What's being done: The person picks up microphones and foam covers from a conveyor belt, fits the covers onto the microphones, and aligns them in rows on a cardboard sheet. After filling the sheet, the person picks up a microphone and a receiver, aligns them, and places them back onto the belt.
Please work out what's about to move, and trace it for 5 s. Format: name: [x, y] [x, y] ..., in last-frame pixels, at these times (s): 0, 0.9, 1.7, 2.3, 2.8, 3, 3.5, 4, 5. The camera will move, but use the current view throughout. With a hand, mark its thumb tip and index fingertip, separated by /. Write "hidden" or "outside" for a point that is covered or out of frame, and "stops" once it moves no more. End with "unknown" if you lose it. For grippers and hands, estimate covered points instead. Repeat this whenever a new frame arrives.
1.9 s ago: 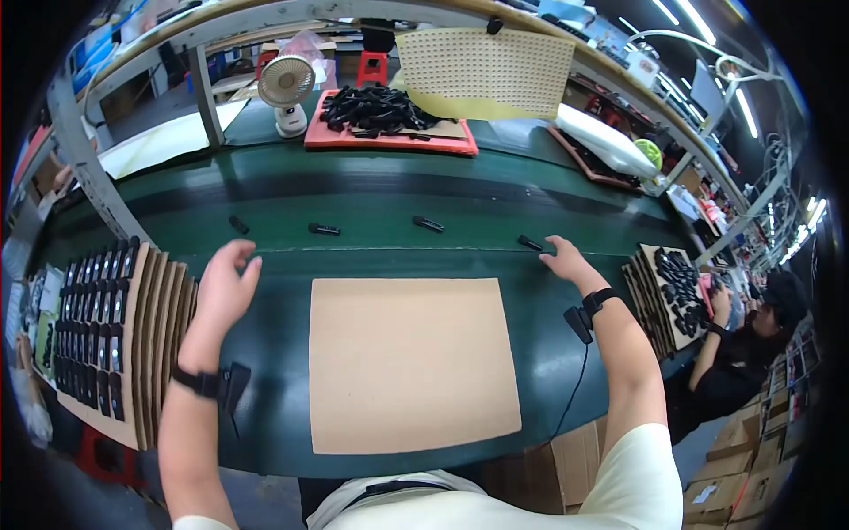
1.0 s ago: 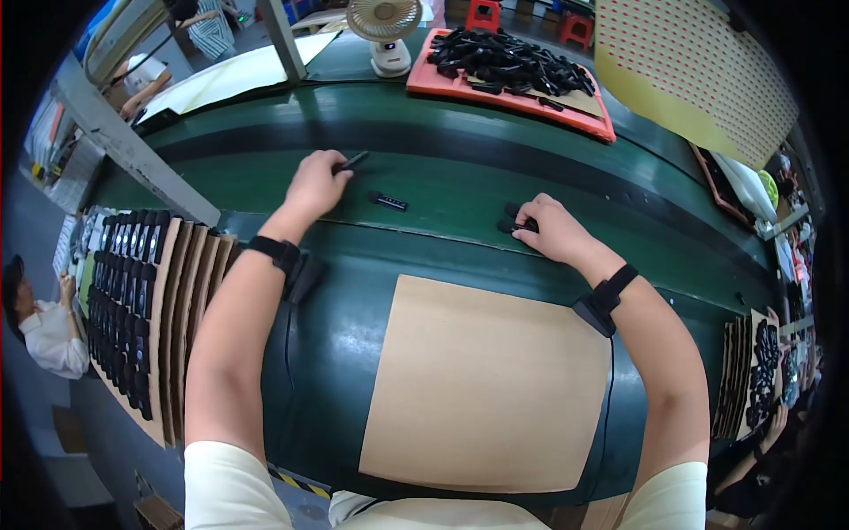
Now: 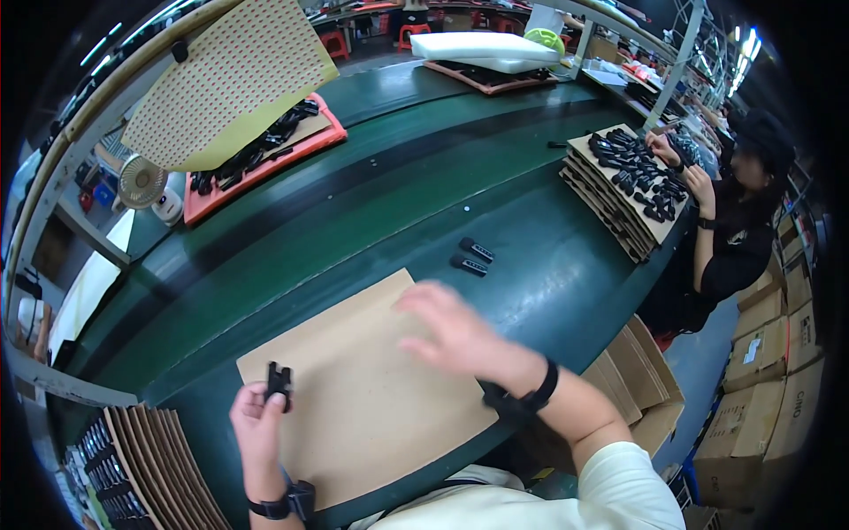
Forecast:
black microphone with foam cover: [284, 387] [336, 397] [324, 421] [332, 426] [340, 423] [339, 425] [333, 429] [273, 366] [254, 371]
black microphone with foam cover: [272, 383] [271, 421] [293, 439] [306, 446] [317, 440] [316, 438] [299, 438] [271, 414] [246, 412]
left hand: [275, 394]/[273, 388] [281, 426]/[278, 417] [329, 437]/[313, 416] [339, 437]/[325, 418] [344, 434]/[331, 417] [346, 433]/[332, 416] [328, 437]/[310, 412] [293, 417]/[275, 396] [271, 406]/[256, 394]
right hand: [405, 347]/[401, 309] [352, 408]/[344, 387] [353, 430]/[344, 408] [354, 434]/[344, 414] [353, 431]/[343, 416] [348, 433]/[339, 416] [327, 409]/[321, 406] [269, 354]/[269, 345] [266, 357]/[260, 345]

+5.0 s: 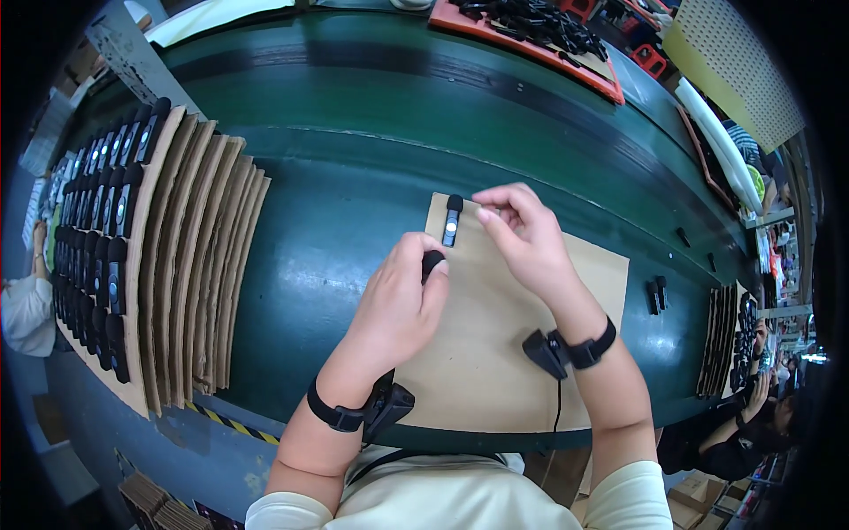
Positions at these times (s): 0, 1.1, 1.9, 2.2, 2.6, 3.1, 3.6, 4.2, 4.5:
black microphone with foam cover: [432, 265] [500, 316] [505, 315] [501, 268] [486, 268] [485, 252] [478, 225] stops
left hand: [448, 275]/[438, 248] [488, 333]/[487, 298] [482, 322]/[488, 300] [459, 280]/[459, 263] [444, 225]/[448, 191] [442, 252]/[457, 196] [445, 248]/[459, 193] [446, 253]/[463, 189] [442, 255]/[462, 183]
right hand: [481, 219]/[478, 200] [505, 329]/[517, 305] [507, 326]/[514, 304] [506, 289]/[510, 266] [487, 299]/[490, 275] [488, 278]/[486, 226] [479, 253]/[479, 200] [492, 251]/[496, 194] [577, 200]/[587, 170]

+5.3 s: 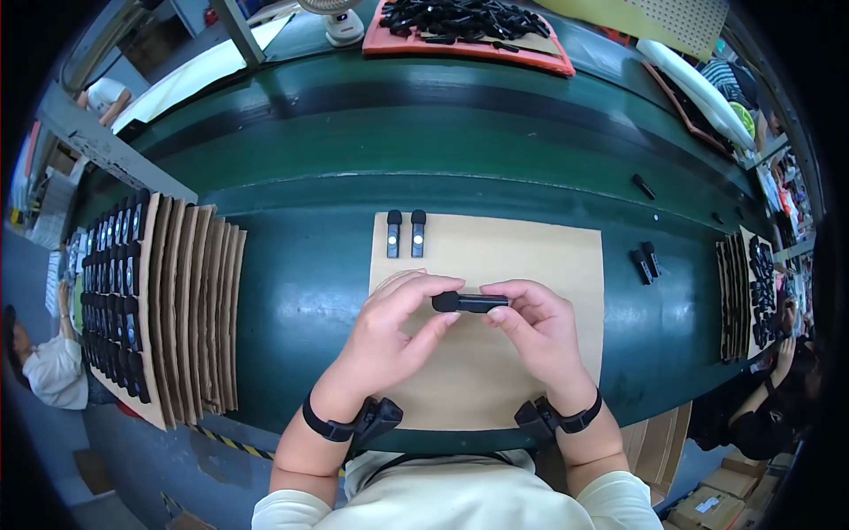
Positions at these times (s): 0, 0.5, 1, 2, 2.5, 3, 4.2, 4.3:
black microphone with foam cover: [470, 302] [469, 307] [466, 311] [473, 330] [469, 268] [445, 235] stops
black microphone with foam cover: [643, 187] [643, 187] [643, 187] [643, 187] [643, 187] [643, 187] [462, 286] [460, 297]
left hand: [453, 325]/[457, 280] [448, 333]/[446, 304] [449, 342]/[452, 317] [451, 348]/[460, 318] [444, 343]/[446, 317] [447, 343]/[449, 321] [450, 331]/[446, 303] [451, 330]/[446, 298]
right hand: [490, 314]/[484, 292] [473, 334]/[473, 307] [469, 340]/[472, 316] [468, 318]/[459, 307] [476, 264]/[478, 244] [448, 218]/[452, 212] [492, 287]/[492, 262] [487, 304]/[486, 279]

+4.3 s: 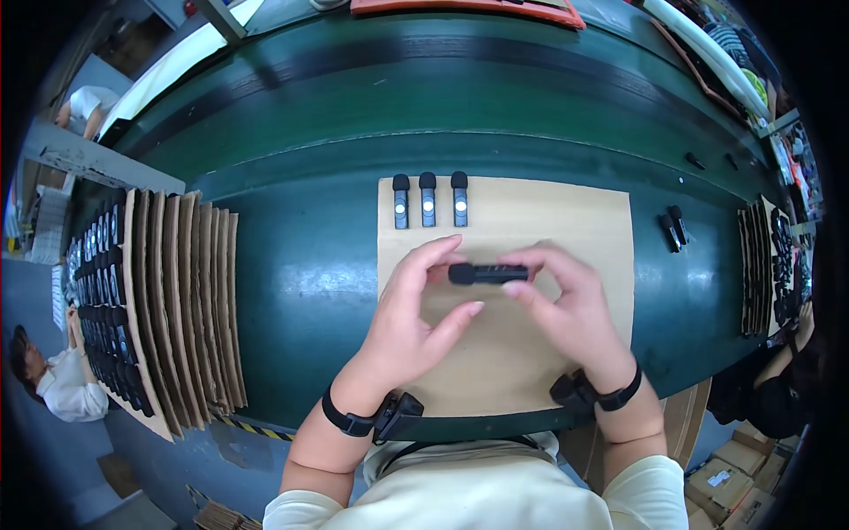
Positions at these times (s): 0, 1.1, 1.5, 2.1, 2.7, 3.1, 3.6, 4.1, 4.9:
black microphone with foam cover: [488, 274] [500, 306] [508, 310] [502, 224] [491, 202] stops
black microphone with foam cover: [694, 160] [694, 160] [694, 160] [694, 160] [694, 160] [694, 160] [630, 135] [675, 240] [752, 297]
left hand: [473, 307]/[466, 272] [474, 324]/[483, 299] [480, 319]/[482, 300] [473, 314]/[470, 282] [472, 320]/[472, 288] [470, 317]/[469, 287] outside outside outside/[662, 529]
right hand: [512, 277]/[510, 248] [502, 323]/[504, 292] [504, 323]/[506, 301] [511, 250]/[512, 228] [501, 234]/[496, 214] [526, 203]/[528, 171] [633, 142]/[633, 128] [576, 249]/[573, 217] [546, 266]/[546, 240]

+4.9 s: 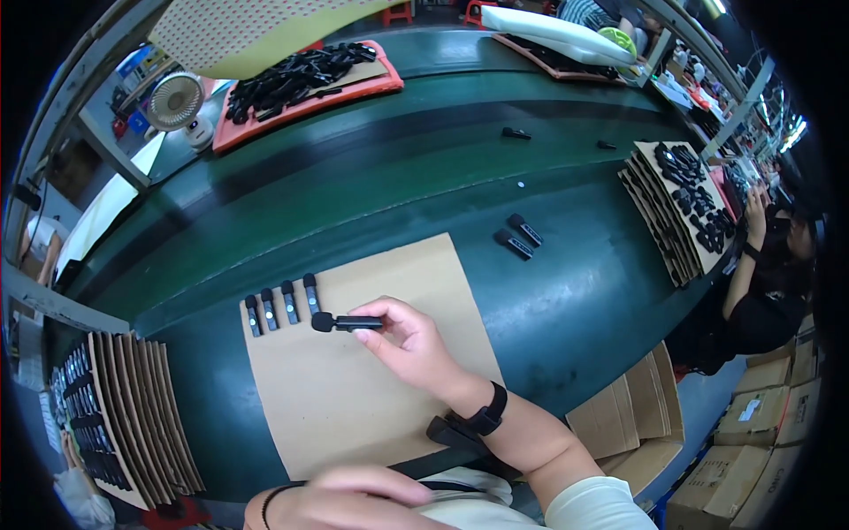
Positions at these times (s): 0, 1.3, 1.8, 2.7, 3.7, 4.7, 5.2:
black microphone with foam cover: [346, 322] [302, 367] [297, 372] [317, 383] [336, 292] stops
black microphone with foam cover: [516, 132] [516, 132] [516, 132] [516, 132] [516, 132] [388, 165] [334, 219]
left hand: outside [343, 390]/[334, 370] [345, 391]/[330, 369] [353, 398]/[348, 375] [353, 377]/[343, 355] [356, 378]/[347, 360] [355, 377]/[346, 361]
right hand: [361, 335]/[353, 315] [362, 381]/[351, 362] [360, 383]/[352, 360] [356, 392]/[350, 373] [355, 274]/[354, 262] [396, 173]/[398, 160] [355, 234]/[355, 215]

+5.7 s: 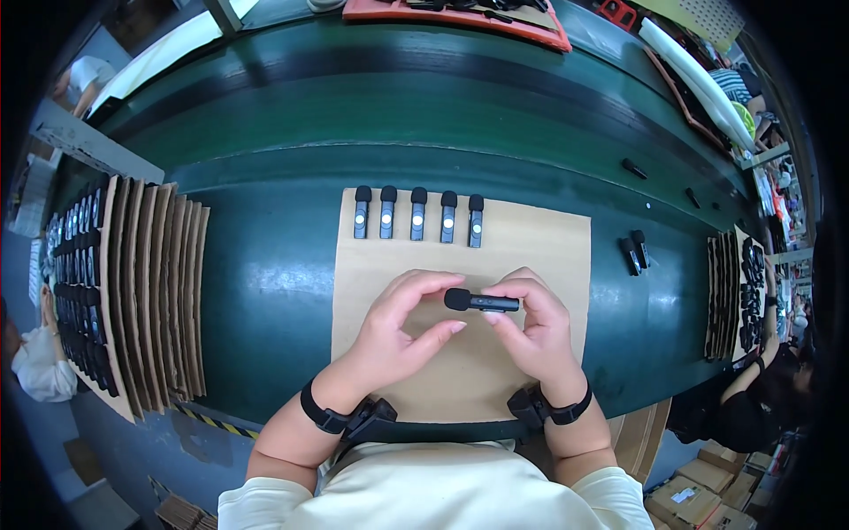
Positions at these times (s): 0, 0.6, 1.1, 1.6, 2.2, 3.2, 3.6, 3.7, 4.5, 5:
black microphone with foam cover: [480, 301] [477, 312] [476, 319] [471, 321] [475, 327] [511, 242] [500, 246] [501, 237] [502, 228] [502, 228]
black microphone with foam cover: [634, 168] [634, 168] [634, 168] [634, 168] [634, 168] [634, 168] [634, 168] [634, 168] [516, 130] [468, 278]
left hand: [456, 322]/[455, 284] [458, 331]/[460, 304] [460, 336]/[463, 312] [463, 338]/[463, 308] [463, 338]/[463, 322] [467, 338]/[456, 316] stops
right hand: [485, 313]/[489, 293] [475, 330]/[483, 301] [476, 331]/[485, 309] [474, 332]/[482, 315] [478, 336]/[480, 313] [523, 265]/[523, 247] [511, 277]/[506, 262] [511, 267]/[507, 251] [530, 136]/[532, 120] [505, 293]/[505, 262]

